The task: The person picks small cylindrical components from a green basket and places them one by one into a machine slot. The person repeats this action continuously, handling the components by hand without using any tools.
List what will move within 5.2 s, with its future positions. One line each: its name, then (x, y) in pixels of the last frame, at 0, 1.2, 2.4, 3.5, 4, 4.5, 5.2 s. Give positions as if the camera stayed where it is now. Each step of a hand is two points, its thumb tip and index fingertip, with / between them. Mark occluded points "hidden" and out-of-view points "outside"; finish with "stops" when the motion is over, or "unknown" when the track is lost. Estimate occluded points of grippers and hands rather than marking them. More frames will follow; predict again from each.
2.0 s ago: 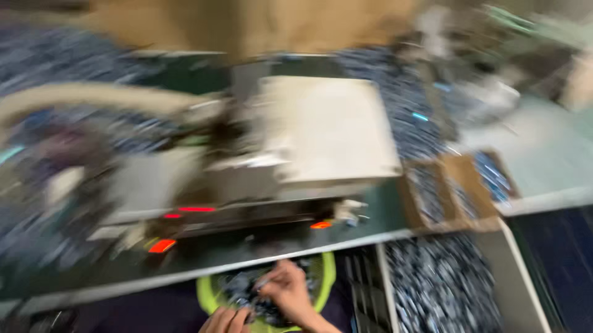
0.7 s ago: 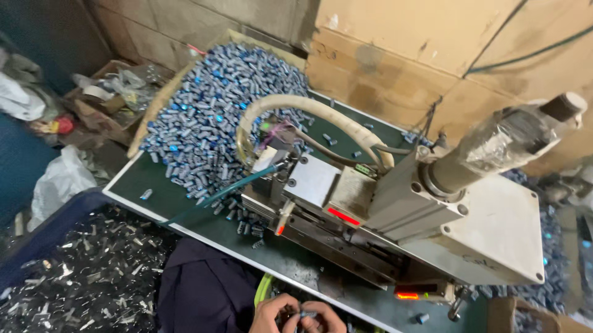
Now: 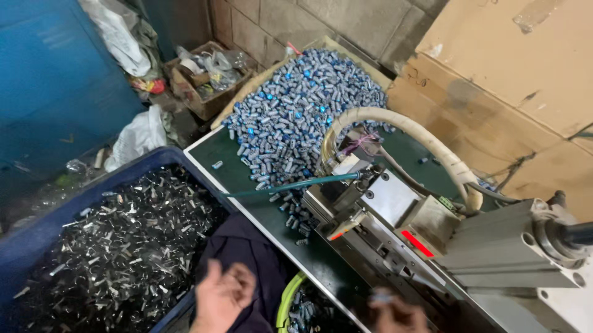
small blue-grey cylindrical component: hidden hidden outside (395, 274) hidden hidden hidden
small blue-grey cylindrical component: hidden hidden hidden outside outside outside (392, 273)
left hand: (244, 272)/(248, 268) (285, 269)/(285, 262) outside (304, 332)/outside outside (260, 332)/(260, 331) outside/(351, 330)
right hand: (377, 304)/(388, 295) outside outside (398, 289)/(398, 274) outside outside (396, 288)/(397, 270)

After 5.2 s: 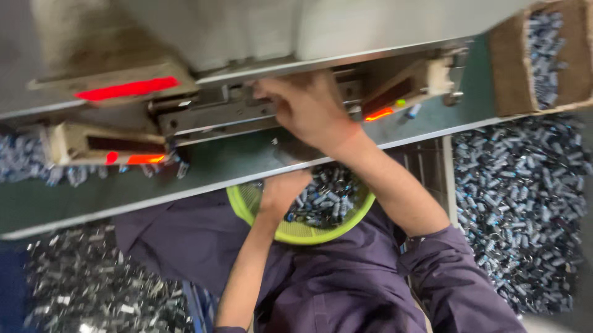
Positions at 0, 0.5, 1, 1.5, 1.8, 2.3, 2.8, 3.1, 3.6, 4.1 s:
small blue-grey cylindrical component: hidden hidden hidden hidden (308, 208) (319, 200) (266, 92) hidden hidden hidden
small blue-grey cylindrical component: hidden hidden hidden hidden hidden hidden hidden hidden (284, 217) (298, 209)
left hand: (314, 165)/(309, 159) (311, 221)/(312, 206) (306, 208)/(304, 194) (293, 214)/(287, 201) (302, 214)/(296, 206) (270, 243)/(273, 236) (247, 234)/(270, 237) (236, 236)/(258, 239) (271, 226)/(263, 220) (160, 309)/(159, 294)
right hand: (282, 100)/(258, 83) (349, 194)/(339, 179) (323, 198)/(310, 182) (318, 202)/(306, 186) (320, 208)/(323, 199) (321, 200)/(324, 194) (290, 99)/(275, 89) (298, 120)/(272, 109) (291, 216)/(297, 205) (299, 202)/(307, 194)

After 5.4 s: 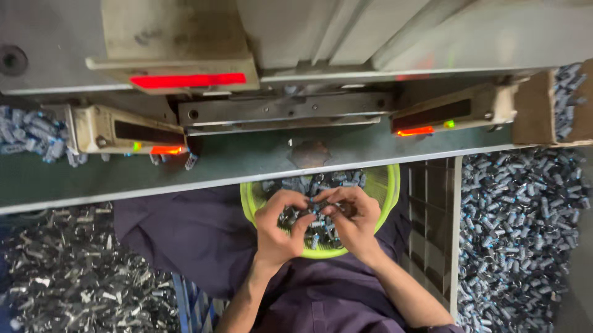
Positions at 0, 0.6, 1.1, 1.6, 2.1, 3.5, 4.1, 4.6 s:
small blue-grey cylindrical component: (317, 206) (316, 187) (294, 89) hidden hidden hidden hidden hidden
small blue-grey cylindrical component: hidden hidden hidden (289, 218) (309, 201) hidden hidden hidden
small blue-grey cylindrical component: hidden hidden hidden hidden hidden (308, 238) (300, 213) (352, 124)
left hand: (310, 215)/(303, 205) (270, 223)/(268, 216) (237, 238)/(264, 237) (280, 223)/(277, 219) (145, 288)/(149, 287) (303, 234)/(299, 221) (277, 229)/(286, 222) (260, 228)/(265, 221)
right hand: (328, 207)/(331, 198) (316, 195)/(334, 179) (319, 99)/(299, 88) (302, 218)/(298, 206) (310, 200)/(323, 186) (319, 229)/(308, 223) (302, 222)/(316, 210) (340, 144)/(355, 103)

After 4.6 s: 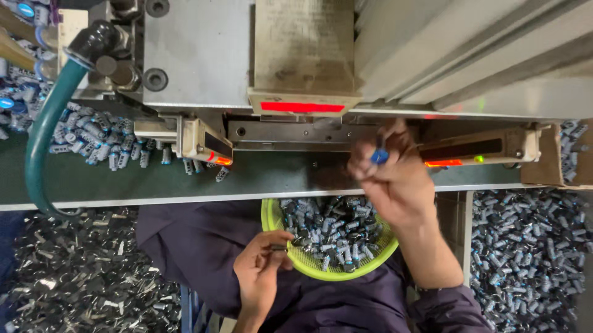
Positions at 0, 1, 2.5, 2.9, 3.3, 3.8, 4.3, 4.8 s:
small blue-grey cylindrical component: hidden (280, 231) (344, 222) hidden hidden hidden hidden hidden
left hand: (280, 245)/(285, 239) (297, 267)/(294, 254) (255, 279)/(248, 267) (311, 237)/(309, 228) (328, 219)/(331, 213) (307, 242)/(316, 224) (300, 252)/(307, 245) (268, 251)/(288, 250)
right hand: (368, 171)/(384, 136) (388, 221)/(394, 215) (346, 221)/(355, 210) (349, 118)/(340, 112) (364, 181)/(355, 176) (334, 233)/(337, 228) (328, 224)/(335, 219) (352, 111)/(348, 110)

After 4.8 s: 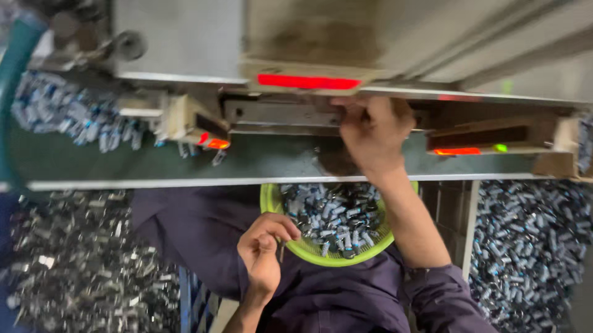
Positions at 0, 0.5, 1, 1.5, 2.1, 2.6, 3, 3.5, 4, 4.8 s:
small blue-grey cylindrical component: hidden (301, 216) (312, 219) (370, 197) (373, 155) (319, 104) hidden hidden hidden hidden
small blue-grey cylindrical component: hidden hidden hidden hidden hidden (323, 217) (317, 219) (348, 206) (361, 131) hidden
small blue-grey cylindrical component: hidden hidden hidden hidden hidden hidden hidden hidden (311, 252) (301, 229)
left hand: (266, 238)/(286, 237) (287, 233)/(289, 233) (293, 238)/(301, 230) (305, 224)/(306, 214) (323, 179)/(322, 173) (313, 222)/(319, 224) (314, 224)/(313, 222) (303, 247)/(301, 239) (276, 247)/(292, 252) (296, 238)/(291, 227)
right hand: (358, 92)/(353, 92) (311, 217)/(305, 205) (316, 221)/(327, 210) (368, 200)/(380, 192) (372, 155)/(383, 152) (346, 99)/(336, 99) (332, 212)/(327, 199) (358, 210)/(353, 200) (364, 139)/(375, 135) (312, 227)/(314, 219)

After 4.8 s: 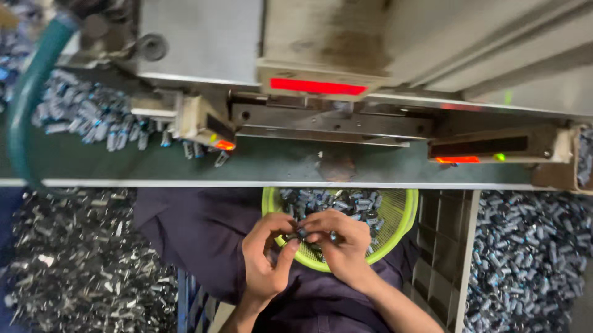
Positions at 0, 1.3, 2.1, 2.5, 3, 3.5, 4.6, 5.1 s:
small blue-grey cylindrical component: (301, 232) (333, 108) hidden hidden hidden hidden hidden hidden
small blue-grey cylindrical component: hidden hidden hidden hidden (319, 234) (332, 229) hidden hidden
small blue-grey cylindrical component: hidden hidden hidden hidden hidden hidden (296, 237) (310, 230)
left hand: (296, 241)/(292, 230) (314, 222)/(328, 209) (317, 224)/(320, 211) (308, 222)/(305, 217) (317, 241)/(316, 226) (321, 235)/(318, 226) (295, 244)/(288, 223) (318, 242)/(304, 223)
right hand: (312, 231)/(314, 223) (353, 128)/(341, 109) (329, 228)/(326, 214) (322, 238)/(328, 223) (336, 236)/(327, 230) (332, 231)/(343, 221) (320, 223)/(317, 204) (317, 229)/(322, 224)

